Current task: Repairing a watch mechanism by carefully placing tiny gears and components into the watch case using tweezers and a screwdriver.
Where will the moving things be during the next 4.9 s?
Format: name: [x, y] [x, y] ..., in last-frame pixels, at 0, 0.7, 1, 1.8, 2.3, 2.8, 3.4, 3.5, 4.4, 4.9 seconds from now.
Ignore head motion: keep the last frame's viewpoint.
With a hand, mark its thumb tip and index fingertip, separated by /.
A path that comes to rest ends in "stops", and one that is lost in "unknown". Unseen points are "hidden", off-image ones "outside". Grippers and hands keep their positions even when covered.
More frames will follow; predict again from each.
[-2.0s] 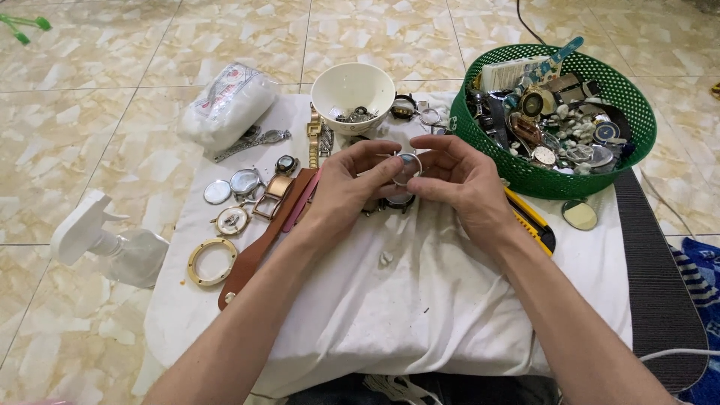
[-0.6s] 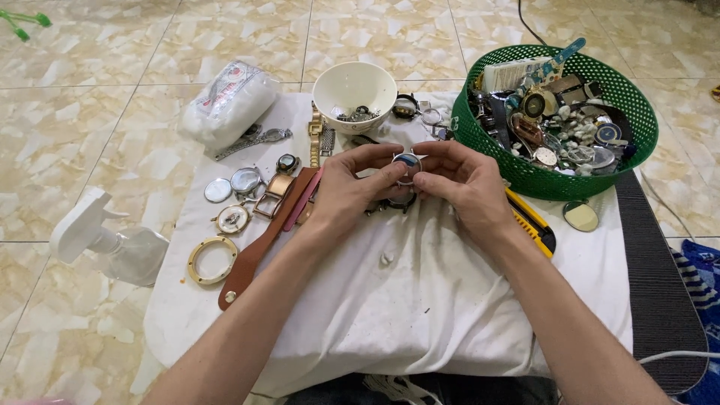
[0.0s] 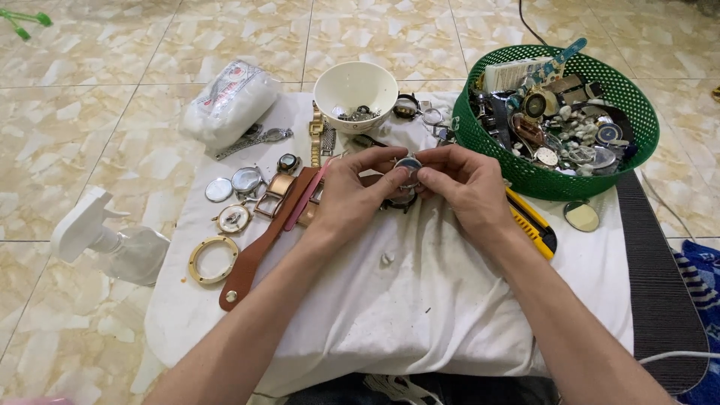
round watch crystal with thin silver rim: [407, 171] [406, 169] [405, 168] [404, 166] [402, 168] [396, 173] [398, 172] [398, 172] [401, 164] [383, 161]
left hand: [406, 170]/[405, 153] [410, 168]/[407, 155] [411, 168]/[408, 154] [416, 167]/[408, 155] [406, 162]/[399, 167] [410, 170]/[402, 164] [412, 168]/[404, 156] [411, 168]/[403, 154] [414, 181]/[402, 143] [388, 175]/[382, 147]
right hand: [422, 173]/[417, 155] [420, 174]/[417, 157] [421, 172]/[417, 158] [417, 170]/[413, 160] [413, 172]/[409, 166] [409, 182]/[407, 170] [401, 193]/[406, 170] [402, 193]/[407, 170] [413, 173]/[413, 160] [414, 199]/[404, 154]

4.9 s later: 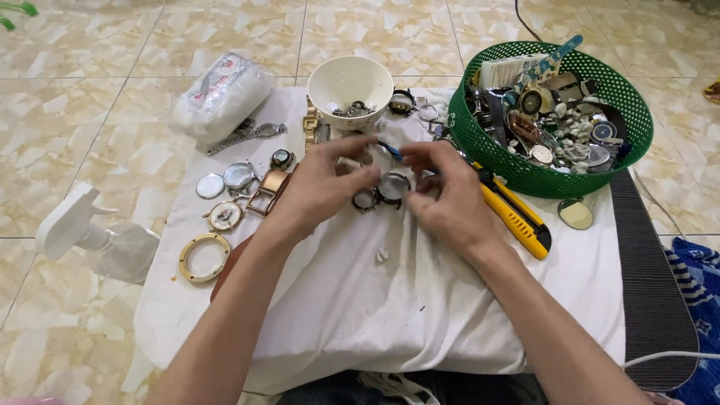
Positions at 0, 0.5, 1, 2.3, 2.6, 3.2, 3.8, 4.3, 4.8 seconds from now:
round watch crystal with thin silver rim: [379, 158] [390, 185] [398, 189] stops
small silver watch with metal link band: [257, 132] [257, 132] hidden [391, 165] [392, 166] [387, 164] [424, 159] [410, 158] [397, 172]
left hand: [385, 171]/[378, 143] [391, 188]/[393, 159] [289, 139]/[293, 121] [394, 143]/[397, 141] [396, 146]/[398, 149] [406, 156]/[405, 154] [427, 173]/[424, 153] [404, 168]/[401, 138] [238, 161]/[245, 140]
right hand: [411, 196]/[401, 151] [386, 207]/[387, 149] [387, 200]/[386, 174] [394, 183]/[401, 159] [390, 185]/[398, 165] [396, 182]/[398, 170] [402, 176]/[406, 151] [415, 163]/[407, 151] [408, 175]/[401, 160]

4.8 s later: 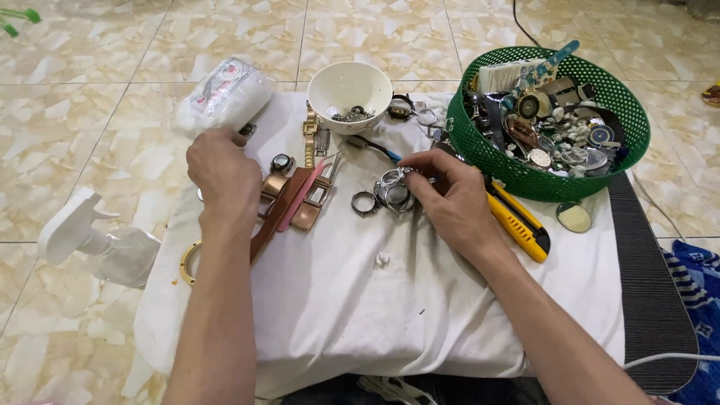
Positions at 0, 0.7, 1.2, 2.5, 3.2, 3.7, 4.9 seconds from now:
small silver watch with metal link band: [395, 177] [410, 170] [413, 174] stops
left hand: [237, 165]/[244, 144] [384, 182]/[395, 161] [404, 186]/[404, 206] [369, 179]/[393, 136] [373, 183]/[388, 139] [373, 169]/[392, 147] [410, 167]/[415, 162]
right hand: [406, 180]/[399, 164] [425, 170]/[420, 160] [428, 169]/[425, 158] [434, 173]/[416, 160] stops

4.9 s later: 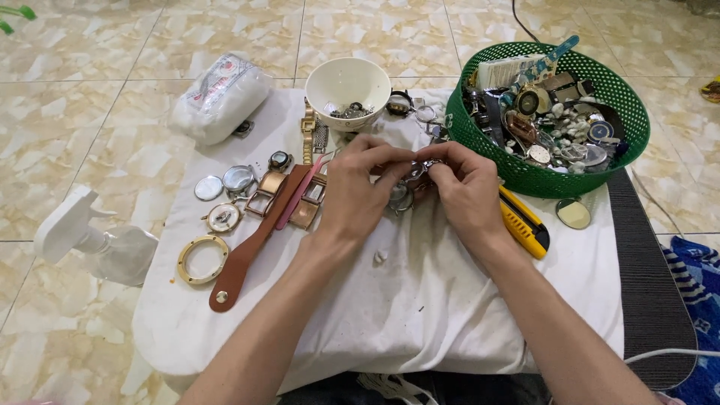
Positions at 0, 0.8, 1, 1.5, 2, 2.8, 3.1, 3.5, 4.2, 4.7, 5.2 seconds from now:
small silver watch with metal link band: [419, 170] [424, 166] [424, 164] [422, 165] [419, 166] [412, 163] [413, 161] [413, 162] [414, 165] [415, 154] [405, 155]
left hand: [410, 163]/[414, 157] [415, 171]/[418, 163] [414, 172]/[410, 149] [417, 174]/[415, 164] [411, 176]/[414, 165] [402, 168]/[406, 159] [403, 169]/[407, 155] [400, 163]/[412, 150] [402, 159]/[414, 152] [400, 154]/[406, 141] [388, 153]/[390, 141]
right hand: [434, 172]/[411, 158] [439, 171]/[411, 154] [442, 167]/[421, 149] [440, 166]/[418, 152] [438, 169]/[415, 153] [430, 169]/[407, 152] [421, 169]/[410, 151] [421, 163]/[418, 160] [417, 166]/[420, 166] stops

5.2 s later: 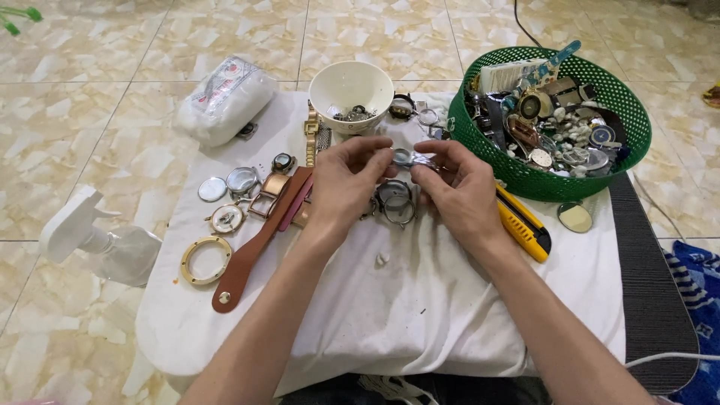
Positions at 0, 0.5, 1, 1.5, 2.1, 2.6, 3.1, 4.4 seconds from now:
left hand: [390, 156]/[392, 144] [387, 145]/[390, 137] [395, 152]/[395, 141] [398, 157]/[396, 151] [386, 148]/[393, 146] [393, 161]/[400, 149] [383, 144]/[402, 142] [370, 118]/[420, 135]
right hand: [414, 172]/[416, 150] [414, 172]/[413, 167] [406, 177]/[403, 178] [400, 185]/[397, 181] [418, 162]/[416, 155] [424, 166]/[416, 153] [400, 172]/[406, 153] [400, 167]/[407, 152]

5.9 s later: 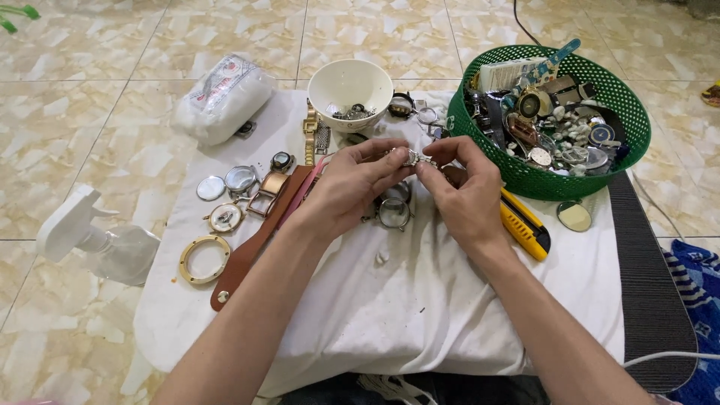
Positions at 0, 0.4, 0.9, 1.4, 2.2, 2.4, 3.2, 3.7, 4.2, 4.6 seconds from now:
round watch crystal with thin silver rim: [394, 213] [394, 213] [394, 213] [394, 213] [394, 213] [394, 213] [394, 213] [392, 201] stops
small silver watch with metal link band: [415, 159] [410, 155] [409, 156] [409, 157] [412, 165] [411, 167] [403, 180] [392, 188] [392, 184] [398, 183]
left hand: [407, 148]/[408, 142] [398, 143]/[403, 139] [400, 143]/[405, 139] [412, 154]/[407, 140] [409, 167]/[403, 149] [408, 171]/[401, 153] [400, 165]/[397, 155] [400, 225]/[402, 170] [411, 227]/[399, 176] [383, 243]/[368, 186]
right hand: [424, 170]/[427, 152] [422, 164]/[427, 150] [420, 167]/[420, 155] [412, 173]/[414, 157] [426, 174]/[423, 158] [422, 176]/[420, 161] [406, 181]/[403, 172] [408, 177]/[405, 171] [402, 181]/[397, 170] [392, 192]/[394, 173]

